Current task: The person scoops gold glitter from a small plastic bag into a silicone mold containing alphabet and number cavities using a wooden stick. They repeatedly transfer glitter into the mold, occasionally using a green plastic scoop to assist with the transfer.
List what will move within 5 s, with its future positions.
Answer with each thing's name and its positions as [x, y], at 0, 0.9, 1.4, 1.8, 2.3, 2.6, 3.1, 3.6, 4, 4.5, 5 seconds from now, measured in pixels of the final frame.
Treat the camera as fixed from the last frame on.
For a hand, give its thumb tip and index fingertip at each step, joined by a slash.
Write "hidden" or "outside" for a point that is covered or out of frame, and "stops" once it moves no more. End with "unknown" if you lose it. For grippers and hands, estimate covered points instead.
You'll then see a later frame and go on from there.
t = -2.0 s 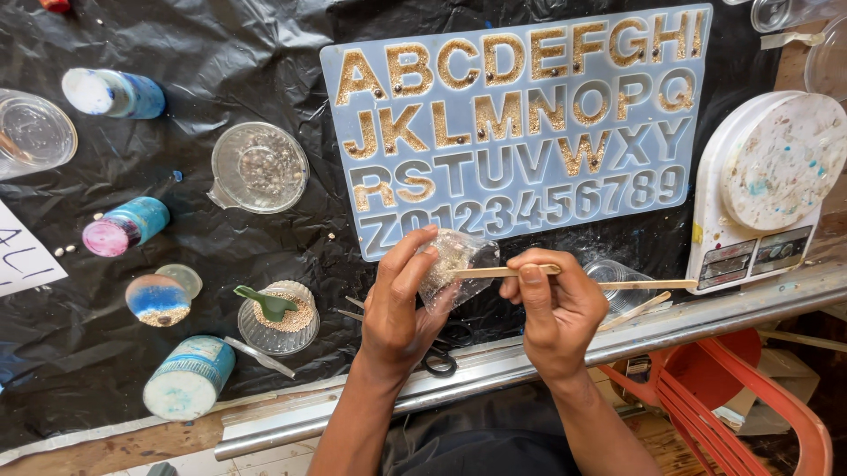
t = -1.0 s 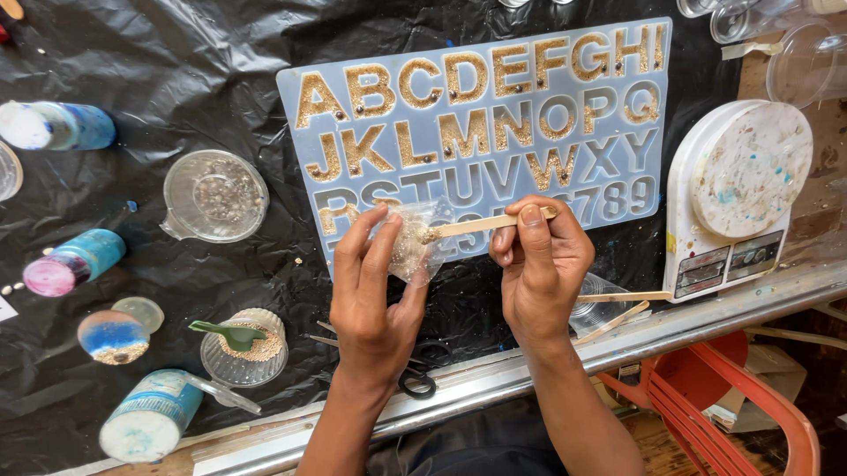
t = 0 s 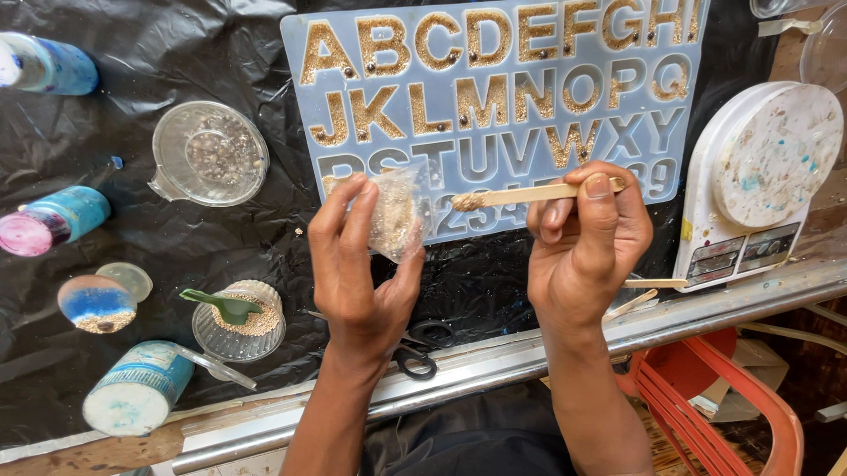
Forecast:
clear plastic cup of gold glitter mix: [396, 212] [380, 207] [385, 214] [419, 227] [419, 226] [417, 227] [416, 223] [414, 224] [414, 221] [407, 220] [387, 226]
wooden stick with glittery tip: [536, 193] [501, 194] [486, 203] [486, 203] [488, 202] [486, 201] [486, 207] [493, 207] [501, 206] [495, 203] [484, 204]
left hand: [417, 217]/[374, 186] [389, 211]/[348, 191] [389, 214]/[354, 195] [420, 236]/[403, 206] [410, 233]/[400, 202] [411, 235]/[397, 203] [406, 226]/[395, 195] [404, 223]/[397, 195] [403, 221]/[395, 194] [409, 228]/[384, 195] [394, 226]/[362, 204]
right hand: [597, 176]/[572, 180] [536, 194]/[529, 191] [511, 213]/[510, 204] [512, 213]/[511, 204] [512, 211]/[511, 202] [511, 211]/[510, 202] [507, 216]/[507, 207] [520, 217]/[519, 209] [527, 215]/[529, 208] [521, 213]/[522, 207] [506, 215]/[504, 204]

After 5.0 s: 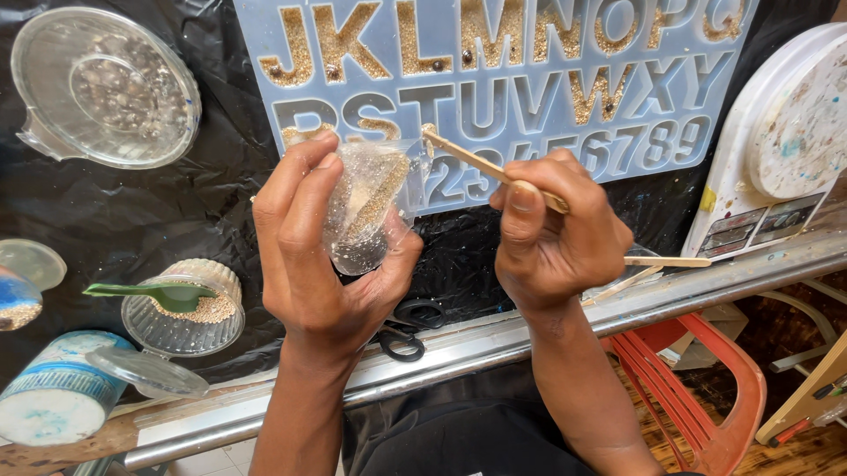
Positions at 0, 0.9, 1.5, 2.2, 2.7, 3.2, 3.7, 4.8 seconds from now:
clear plastic cup of gold glitter mix: [371, 198] [356, 199] [358, 202] [357, 204] [367, 193] [398, 196] [411, 198] [358, 182]
wooden stick with glittery tip: [495, 171] [491, 168] [493, 173] [489, 171] [559, 178] [501, 211] [462, 200] [514, 146]
left hand: [379, 197]/[337, 170] [375, 196]/[322, 170] [378, 195]/[324, 174] [380, 196]/[324, 176] [387, 189]/[330, 170] [409, 198]/[352, 168] [413, 205]/[362, 171] [374, 182]/[324, 171]
right hand: [523, 186]/[518, 171] [515, 185]/[511, 172] [521, 198]/[517, 183] [510, 190]/[509, 177] [620, 198]/[606, 191] [543, 225]/[535, 211] [504, 179]/[486, 185] [570, 149]/[552, 147]

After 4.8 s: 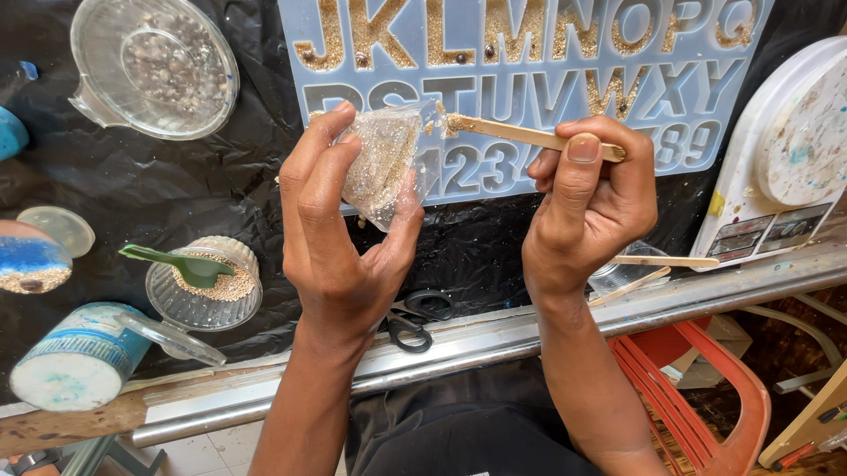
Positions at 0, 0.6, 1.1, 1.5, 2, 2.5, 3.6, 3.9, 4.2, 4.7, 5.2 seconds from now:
clear plastic cup of gold glitter mix: [385, 163] [387, 163] [422, 179] [424, 179] [423, 176] [407, 171] [396, 174] stops
wooden stick with glittery tip: [533, 138] [516, 153] [519, 160] [522, 162] [540, 162] [532, 162] [519, 157] [523, 161] [520, 158] [505, 146] [516, 150]
left hand: [399, 166]/[356, 148] [399, 168]/[360, 150] [425, 190]/[397, 160] [412, 183]/[399, 158] [411, 184]/[399, 156] [413, 178]/[381, 153] [406, 176]/[372, 155] [405, 175]/[370, 153] stops
right hand: [588, 139]/[570, 140] [548, 165]/[543, 158] [554, 177]/[548, 167] [557, 179]/[550, 171] [577, 178]/[569, 169] [568, 177]/[564, 166] [551, 173]/[545, 165] [557, 178]/[554, 167] [551, 178]/[547, 166] [527, 165]/[522, 153] [544, 173]/[542, 163]

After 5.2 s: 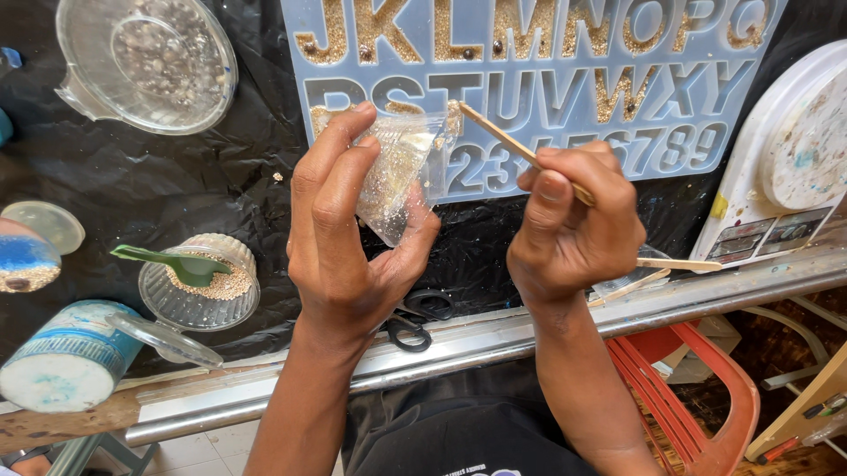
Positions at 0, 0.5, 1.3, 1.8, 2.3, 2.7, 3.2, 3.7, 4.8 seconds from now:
clear plastic cup of gold glitter mix: [400, 173] [389, 173] [458, 185] [479, 195] [474, 214] [468, 226] [488, 222] [479, 225] [507, 216]
wooden stick with glittery tip: [523, 152] [526, 152] [583, 221] [538, 209] [548, 195] [513, 209] [518, 200] [512, 204] [608, 248]
empty-looking clear plastic cup: [641, 268] [641, 268] [641, 268] [641, 268] [641, 268] [641, 268] [650, 269] [679, 250] [679, 250]
plain wooden stirring stick: [674, 264] [674, 264] [674, 264] [674, 264] [674, 264] [674, 264] [676, 266] [720, 245] [720, 245]
left hand: [408, 175]/[374, 150] [403, 176]/[366, 151] [470, 193]/[439, 155] [472, 209]/[463, 171] [496, 224]/[448, 185] [494, 229]/[441, 205] [513, 229]/[465, 203] [506, 232]/[455, 204] [514, 223]/[495, 198]
right hand: [552, 177]/[549, 166] [555, 180]/[554, 166] [640, 241]/[601, 228] [576, 201]/[552, 203] [654, 281]/[674, 223] [611, 304]/[774, 292] [600, 260]/[765, 252] [628, 269]/[825, 285] [601, 260]/[591, 237]

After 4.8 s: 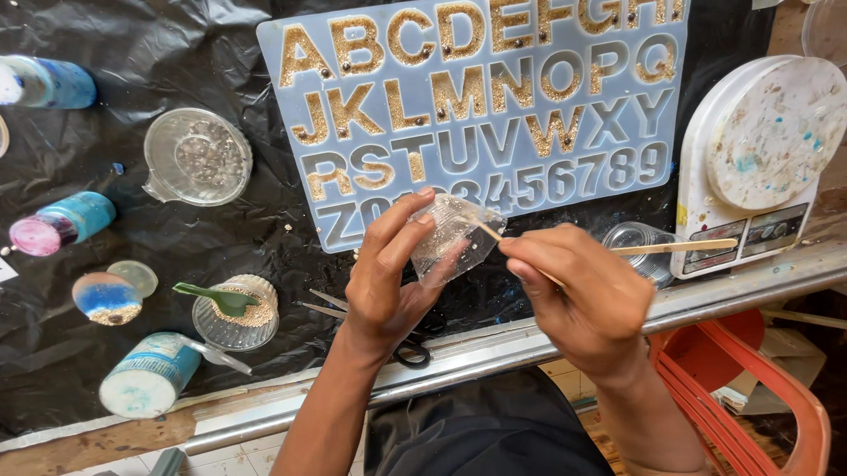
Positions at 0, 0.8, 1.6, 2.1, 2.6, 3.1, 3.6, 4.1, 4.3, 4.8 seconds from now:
clear plastic cup of gold glitter mix: [450, 238] [444, 226] [438, 200] [435, 200] [428, 201] [412, 199] [407, 195] [436, 212] [447, 211] [442, 207]
wooden stick with glittery tip: [519, 254] [501, 226] [522, 160] [520, 160] [527, 160] [532, 155] [526, 161] [521, 170] stops
left hand: [463, 243]/[429, 224] [462, 231]/[425, 205] [455, 210]/[426, 179] [450, 207]/[419, 180] [443, 205]/[414, 182] [427, 200]/[396, 179] [424, 199]/[391, 175] [445, 215]/[416, 189] [450, 215]/[428, 190] [439, 204]/[426, 183]
right hand: [512, 264]/[508, 247] [529, 212]/[505, 218] [550, 142]/[532, 150] [552, 141]/[533, 151] [560, 142]/[543, 150] [562, 136]/[543, 145] [548, 148]/[534, 156] [535, 166]/[526, 164] [528, 168]/[519, 166] [527, 169]/[519, 170]

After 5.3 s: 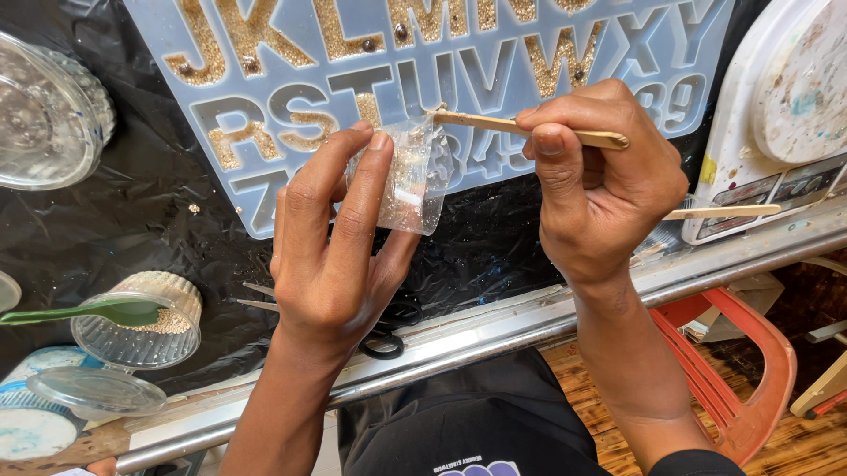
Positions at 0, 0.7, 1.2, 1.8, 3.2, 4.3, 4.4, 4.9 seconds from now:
clear plastic cup of gold glitter mix: [410, 176] [408, 175] [385, 172] [404, 183] [410, 173] [379, 169] [376, 171] [363, 175]
wooden stick with glittery tip: [528, 128] [531, 125] [524, 132] [516, 146] [536, 146] [531, 135] stops
left hand: [393, 174]/[384, 147] [399, 171]/[381, 147] [398, 174]/[349, 146] [413, 189]/[367, 157] [404, 170]/[385, 146] [392, 171]/[340, 139] [392, 169]/[340, 137] [392, 186]/[321, 140]
right hand: [549, 126]/[531, 123] [552, 126]/[535, 123] [532, 143]/[528, 128] [525, 153]/[522, 156] [553, 150]/[541, 153] [550, 127]/[539, 133] [553, 127]/[542, 133] [562, 128]/[554, 125]

